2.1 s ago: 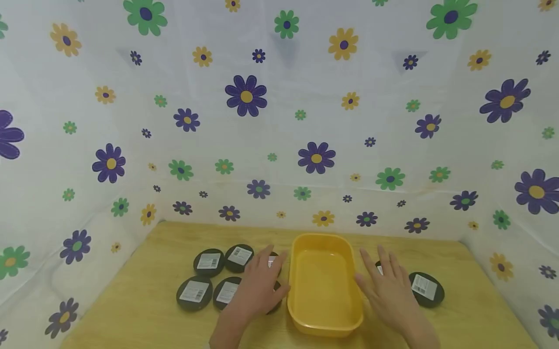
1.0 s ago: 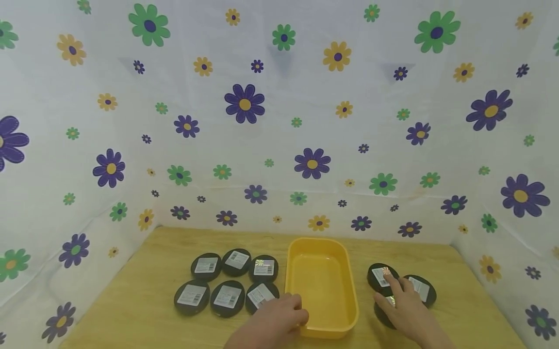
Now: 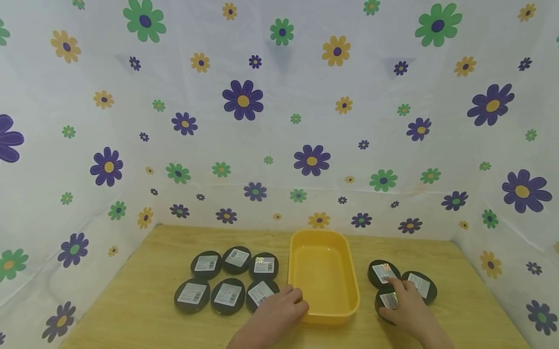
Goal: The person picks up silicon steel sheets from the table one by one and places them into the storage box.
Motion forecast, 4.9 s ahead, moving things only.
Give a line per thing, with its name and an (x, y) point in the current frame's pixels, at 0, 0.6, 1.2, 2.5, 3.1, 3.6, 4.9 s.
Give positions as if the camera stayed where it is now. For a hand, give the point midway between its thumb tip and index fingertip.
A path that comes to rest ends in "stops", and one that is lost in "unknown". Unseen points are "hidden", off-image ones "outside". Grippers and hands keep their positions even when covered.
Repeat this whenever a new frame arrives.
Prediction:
black round steel sheet with white label: (390, 305) (390, 305) (391, 304) (390, 304) (390, 304) (390, 304) (386, 292)

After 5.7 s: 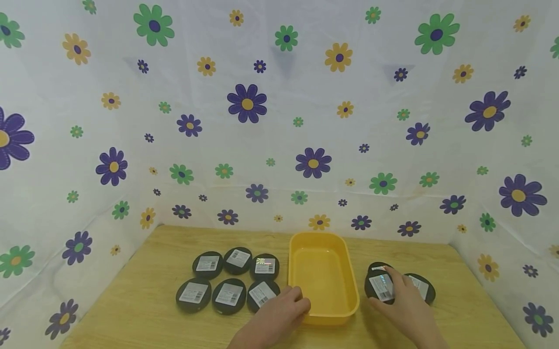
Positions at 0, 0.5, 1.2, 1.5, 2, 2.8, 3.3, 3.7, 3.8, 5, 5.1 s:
black round steel sheet with white label: (382, 288) (377, 286) (369, 286) (365, 287) (352, 289) (337, 289) (329, 288) (326, 288) (325, 288) (314, 297) (313, 297)
right hand: (361, 276) (358, 276) (349, 277) (346, 277) (334, 280) (320, 281) (313, 281) (310, 282) (309, 281) (297, 284) (297, 284)

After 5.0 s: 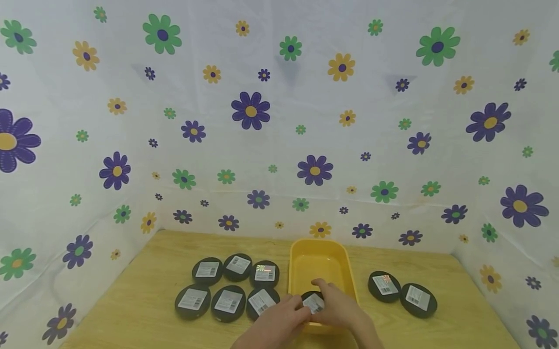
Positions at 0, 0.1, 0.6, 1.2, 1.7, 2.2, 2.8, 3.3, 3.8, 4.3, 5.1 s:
right hand: (297, 292) (297, 292) (299, 295) (298, 297) (297, 298) (298, 292) (302, 285) (308, 279) (329, 264) (368, 261) (401, 276)

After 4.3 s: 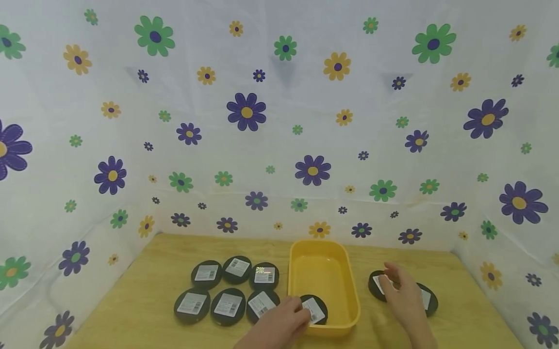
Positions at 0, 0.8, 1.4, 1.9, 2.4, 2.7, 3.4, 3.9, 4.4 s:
right hand: (367, 261) (401, 275) (403, 284) (402, 286) (400, 285) (401, 285) stops

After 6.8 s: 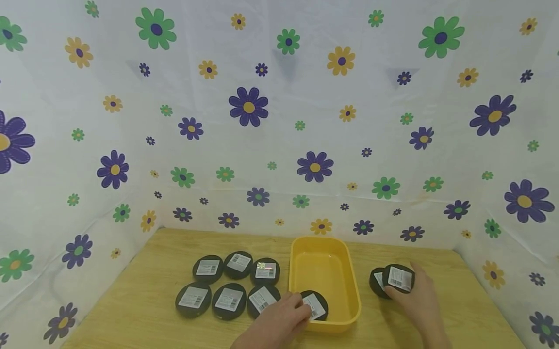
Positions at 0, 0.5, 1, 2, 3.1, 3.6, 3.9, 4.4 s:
black round steel sheet with white label: (399, 279) (388, 273) (374, 268) (342, 273) (315, 267) (312, 266) (309, 267) (307, 267)
right hand: (383, 268) (373, 264) (360, 259) (327, 262) (301, 257) (297, 257) stops

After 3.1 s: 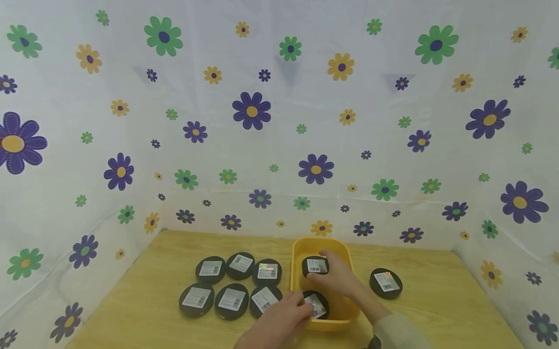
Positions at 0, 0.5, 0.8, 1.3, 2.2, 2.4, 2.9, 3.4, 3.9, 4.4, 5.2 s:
black round steel sheet with white label: (316, 268) (313, 266) (310, 268) (308, 268) (308, 262) stops
right hand: (303, 258) (299, 258) (297, 259) (296, 260) (299, 258) (299, 257) (299, 257) (298, 256) (300, 251) (336, 253) (366, 260)

